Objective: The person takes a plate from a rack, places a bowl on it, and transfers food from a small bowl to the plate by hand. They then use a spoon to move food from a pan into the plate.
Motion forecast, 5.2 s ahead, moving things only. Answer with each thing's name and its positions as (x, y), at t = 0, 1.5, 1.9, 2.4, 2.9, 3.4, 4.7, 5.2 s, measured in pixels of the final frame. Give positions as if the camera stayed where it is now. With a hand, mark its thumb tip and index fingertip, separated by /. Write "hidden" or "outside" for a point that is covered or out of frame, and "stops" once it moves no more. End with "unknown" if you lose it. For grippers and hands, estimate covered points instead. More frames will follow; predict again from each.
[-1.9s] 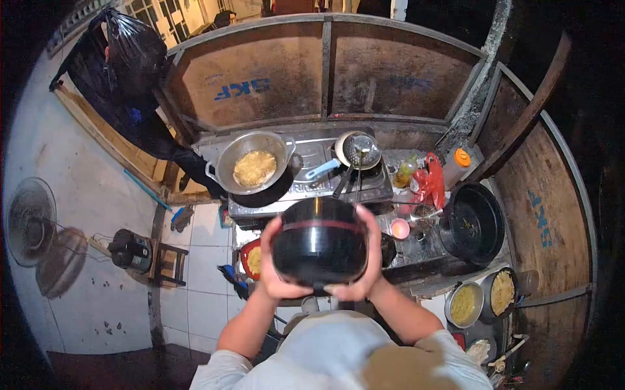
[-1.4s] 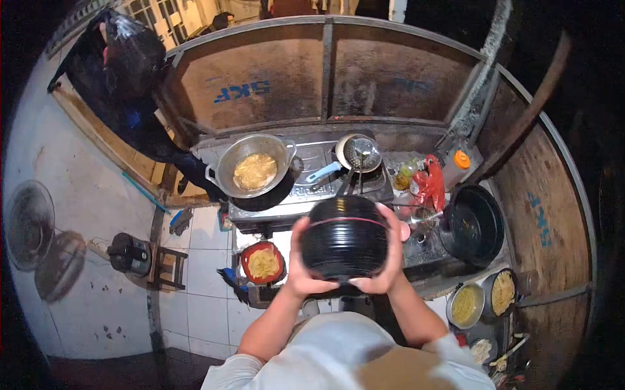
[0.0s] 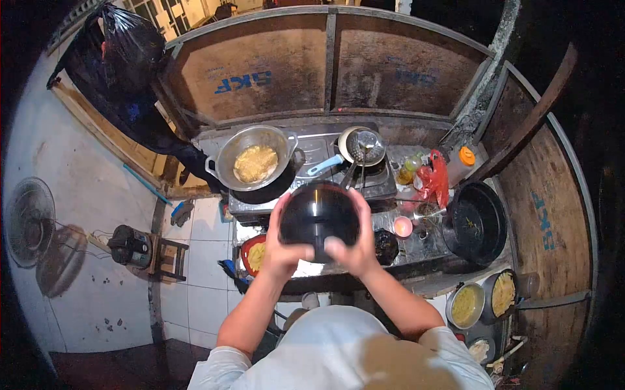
black ribbed bowl with red interior: (318, 226) (328, 255) (330, 236) (329, 243) (326, 249) (325, 245) (303, 275) (281, 332)
black bowl with flour-dusted red interior: (318, 187) hidden (333, 195) hidden hidden hidden (305, 230) (279, 281)
left hand: (315, 255)/(289, 194) (319, 273)/(306, 234) (320, 275)/(296, 202) (325, 266)/(305, 216) (321, 263)/(305, 225) (321, 258)/(305, 222) (226, 255)/(261, 228) (230, 270)/(252, 242)
right hand: (323, 245)/(353, 190) (330, 266)/(352, 230) (339, 267)/(369, 198) (338, 257)/(356, 211) (333, 252)/(345, 224) (333, 247)/(344, 225) (313, 310)/(338, 238) (313, 342)/(350, 295)

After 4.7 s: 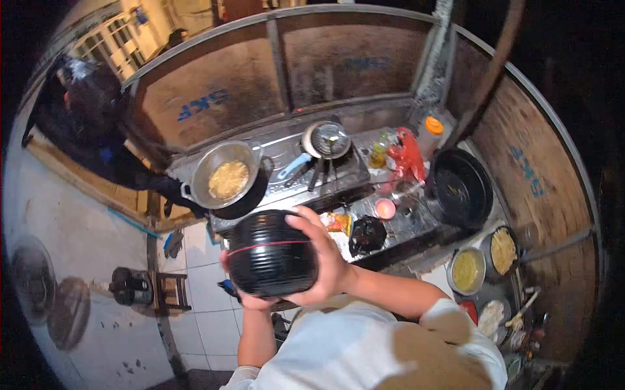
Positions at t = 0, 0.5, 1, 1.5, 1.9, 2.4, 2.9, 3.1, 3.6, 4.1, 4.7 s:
black ribbed bowl with red interior: (274, 270) (264, 327) (285, 318) (296, 259) (309, 254) (309, 256) (305, 253) (300, 244) (225, 253) (307, 195) (317, 263)
black bowl with flour-dusted red interior: (268, 227) (252, 279) (279, 275) (296, 230) hidden hidden hidden hidden hidden (301, 142) hidden
left hand: (205, 267)/(231, 235) (210, 279)/(227, 250) (237, 287)/(254, 257) (294, 287)/(265, 242) (299, 252)/(307, 247) (298, 254)/(299, 242) (297, 265)/(285, 238) (291, 261)/(294, 237) (233, 256)/(245, 225) (315, 251)/(268, 159) (319, 263)/(308, 248)
right hand: (290, 302)/(290, 226) (293, 331)/(301, 275) (309, 330)/(313, 263) (303, 280)/(313, 227) (314, 242)/(320, 240) (314, 246)/(316, 237) (309, 251)/(324, 229) (298, 246)/(312, 216) (233, 288)/(218, 220) (348, 227)/(333, 156) (328, 254)/(318, 259)

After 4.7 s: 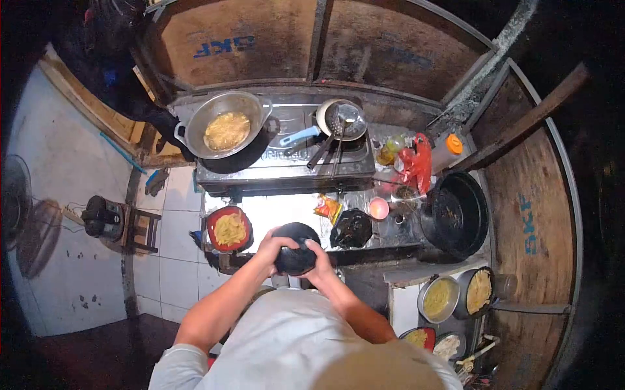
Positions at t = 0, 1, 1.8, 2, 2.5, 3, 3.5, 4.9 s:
black ribbed bowl with red interior: (295, 248) (282, 258) (242, 269) (251, 244) (277, 211) (276, 208) (300, 231) (286, 213)
black bowl with flour-dusted red interior: hidden hidden (256, 204) (263, 201) (271, 211) (276, 215) stops
left hand: (297, 250)/(290, 228) (280, 272)/(265, 233) (185, 225)/(221, 169) (208, 215)/(242, 185) (274, 220)/(266, 206) (272, 212)/(265, 203) (302, 260)/(291, 231) (265, 283)/(263, 276)
right hand: (309, 242)/(297, 242) (294, 265)/(313, 231) (261, 289)/(304, 211) (262, 268)/(293, 205) (285, 213)/(289, 208) (282, 211)/(292, 205) (308, 250)/(322, 231) (267, 220)/(270, 214)

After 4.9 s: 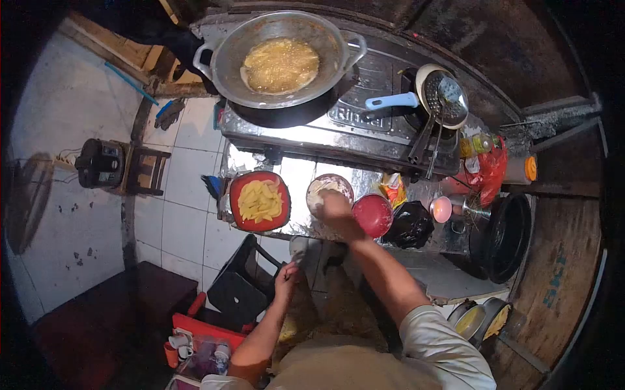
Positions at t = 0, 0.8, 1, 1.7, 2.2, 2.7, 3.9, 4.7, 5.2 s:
left hand: (295, 274)/(294, 264) (291, 275)/(291, 267) (289, 275)/(288, 267) (286, 279)/(286, 268) (288, 278)/(288, 269) (287, 278)/(286, 269) (324, 204)/(330, 194) (323, 193)/(320, 192) (314, 213)/(314, 208)
right hand: (318, 202)/(321, 194) (327, 212)/(321, 198) (328, 200)/(324, 192) (330, 215)/(331, 208) (341, 196)/(340, 187) (329, 213)/(328, 205) (338, 202)/(335, 185) (347, 199)/(340, 183) (362, 201)/(356, 195)

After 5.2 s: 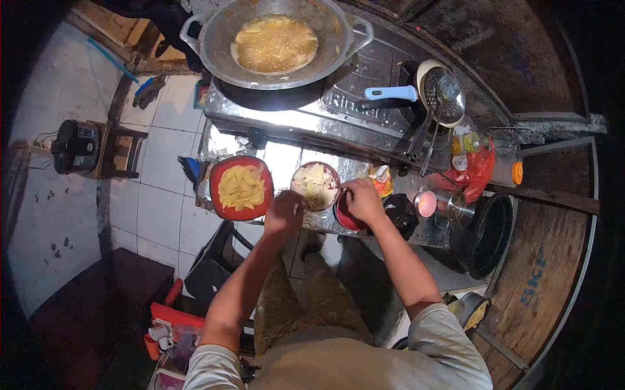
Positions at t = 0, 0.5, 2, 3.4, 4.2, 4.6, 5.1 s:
black ribbed bowl with red interior: (351, 213) (351, 213) (351, 213) (351, 213) (351, 213) (351, 213) (374, 213)
black bowl with flour-dusted red interior: (315, 186) (315, 186) (315, 186) (315, 186) (314, 186) (325, 201) (313, 214)
flour-coated food slices: (314, 185) (311, 186) (311, 187) (313, 187) (311, 186) (330, 202) (321, 215)
left hand: (300, 203)/(300, 198) (287, 267)/(286, 261) (272, 266)/(272, 262) (271, 266)/(272, 260) (303, 221)/(297, 205) (314, 217)/(309, 190) (285, 209)/(308, 199)
right hand: (351, 193)/(345, 186) (324, 197)/(329, 191) (332, 182)/(330, 180) (344, 194)/(344, 189) (332, 181)/(330, 168) (350, 205)/(350, 192) (353, 237)/(358, 230)

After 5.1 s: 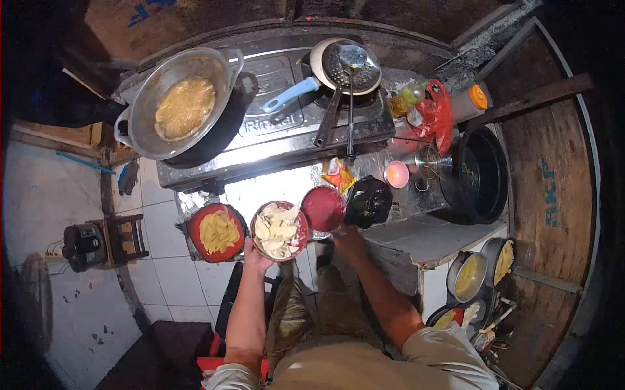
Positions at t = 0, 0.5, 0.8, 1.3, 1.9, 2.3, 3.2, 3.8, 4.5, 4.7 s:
black ribbed bowl with red interior: (323, 209) (316, 212) (302, 218) (311, 212) (315, 211) (316, 209) (300, 208) stops
black bowl with flour-dusted red interior: (279, 231) (274, 226) (274, 222) (294, 211) (303, 204) (308, 201) (287, 210) (251, 227) stops
flour-coated food slices: (277, 230) (274, 225) (286, 222) hidden hidden hidden (297, 205) stops
left hand: (245, 237)/(269, 220) (258, 240)/(261, 215) (280, 235)/(262, 201) (307, 234)/(282, 194) (312, 227)/(297, 184) (314, 227)/(305, 183) (305, 234)/(264, 189) (228, 254)/(234, 222) (224, 251)/(231, 220) (223, 253)/(232, 223)
right hand: (332, 237)/(335, 228) (322, 230)/(327, 206) (310, 231)/(322, 204) (300, 231)/(317, 197) (300, 224)/(317, 196) (301, 221)/(318, 195) (309, 220)/(317, 199) (311, 221)/(314, 198) stops

